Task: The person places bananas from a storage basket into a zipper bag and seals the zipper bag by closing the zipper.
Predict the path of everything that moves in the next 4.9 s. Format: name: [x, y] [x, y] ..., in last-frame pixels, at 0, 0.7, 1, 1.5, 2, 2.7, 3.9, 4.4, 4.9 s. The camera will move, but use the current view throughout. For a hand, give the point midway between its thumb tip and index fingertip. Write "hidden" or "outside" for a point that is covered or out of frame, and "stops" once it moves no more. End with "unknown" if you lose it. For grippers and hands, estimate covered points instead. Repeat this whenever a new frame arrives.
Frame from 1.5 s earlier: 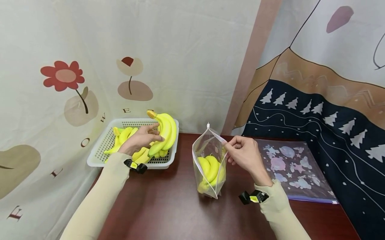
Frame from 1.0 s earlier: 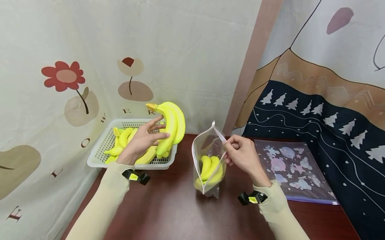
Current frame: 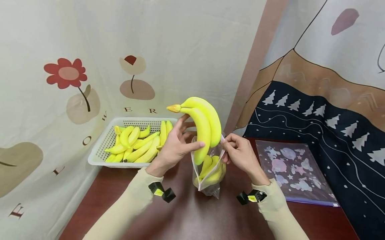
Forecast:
bunch of yellow bananas: [205, 125] [209, 138] [211, 141] [212, 145] [212, 148] [209, 156] [209, 157] [209, 158] [213, 165]
left hand: [193, 127] [199, 145] [200, 148] [203, 152] [203, 154] [196, 148] [194, 135] [192, 136] [196, 147]
right hand: [216, 144] [219, 141] [221, 139] [223, 138] [224, 138] [221, 141] [218, 139] [217, 138] [214, 144]

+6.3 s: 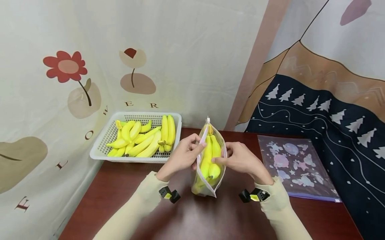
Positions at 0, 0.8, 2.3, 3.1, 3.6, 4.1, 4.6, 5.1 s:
small curved banana: [126, 131] [126, 131] [126, 131] hidden hidden [126, 131] [135, 126] [154, 123]
left hand: [200, 147] [185, 137] [169, 136] [139, 123] unknown
right hand: [211, 159] [221, 145] [221, 145] stops

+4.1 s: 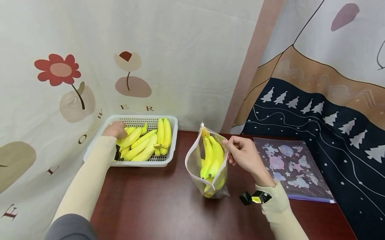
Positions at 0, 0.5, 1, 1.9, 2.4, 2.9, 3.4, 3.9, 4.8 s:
small curved banana: [122, 134] [131, 129] [150, 126] [185, 128] [200, 140] [201, 158] [196, 161] [192, 163] [195, 160]
left hand: [118, 133] [125, 128] [144, 124] [179, 124] [197, 141] [191, 142] [179, 148] [182, 147] [186, 149]
right hand: [219, 148] [220, 147] [220, 147] [219, 146] [220, 146] [221, 146] [223, 146] [221, 143] [222, 139]

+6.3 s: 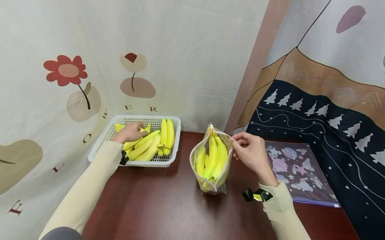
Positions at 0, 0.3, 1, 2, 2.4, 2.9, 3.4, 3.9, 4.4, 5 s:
long pale yellow banana: [130, 143] [133, 139] [134, 139] [149, 134] [163, 131] [182, 126] [199, 124] [211, 133] [216, 138] [218, 146]
left hand: [140, 130] [132, 134] [128, 140] [145, 131] [157, 129] [171, 124] [187, 125] [203, 136] [210, 142] [210, 147]

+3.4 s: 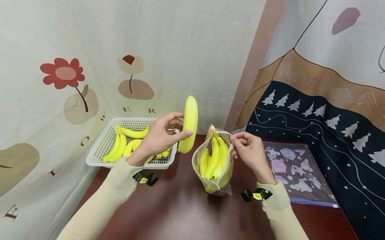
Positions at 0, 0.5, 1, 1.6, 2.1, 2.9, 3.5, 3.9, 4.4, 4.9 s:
clear zipper bag: [214, 164] [215, 166] [213, 167] [215, 165] [216, 163] [215, 160] [208, 163] [203, 166] [205, 165] [206, 167]
long pale yellow banana: [189, 125] [206, 135] [211, 139] [212, 146] [209, 147] [208, 147] [200, 151] [195, 154] [194, 159] [194, 160]
left hand: [184, 126] [201, 137] [207, 143] [208, 148] [202, 145] [196, 145] [192, 138] [188, 135] [184, 141] [186, 146]
right hand: [225, 138] [225, 138] [225, 138] [226, 138] [227, 138] [230, 138] [220, 152] [218, 152] [221, 149] [221, 147]

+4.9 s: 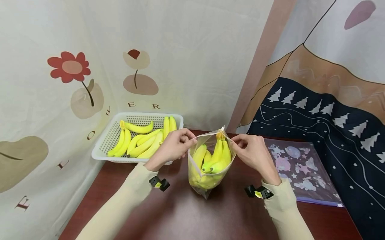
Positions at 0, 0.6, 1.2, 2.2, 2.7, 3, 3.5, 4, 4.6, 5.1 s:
long pale yellow banana: [153, 147] [153, 147] [153, 147] [153, 147] [154, 151] [154, 151] [155, 144] [156, 136] [162, 126] [175, 120]
left hand: [191, 142] [189, 141] [163, 129] [152, 146] [151, 147] [152, 146] [150, 135] [149, 126] [154, 117] [165, 112]

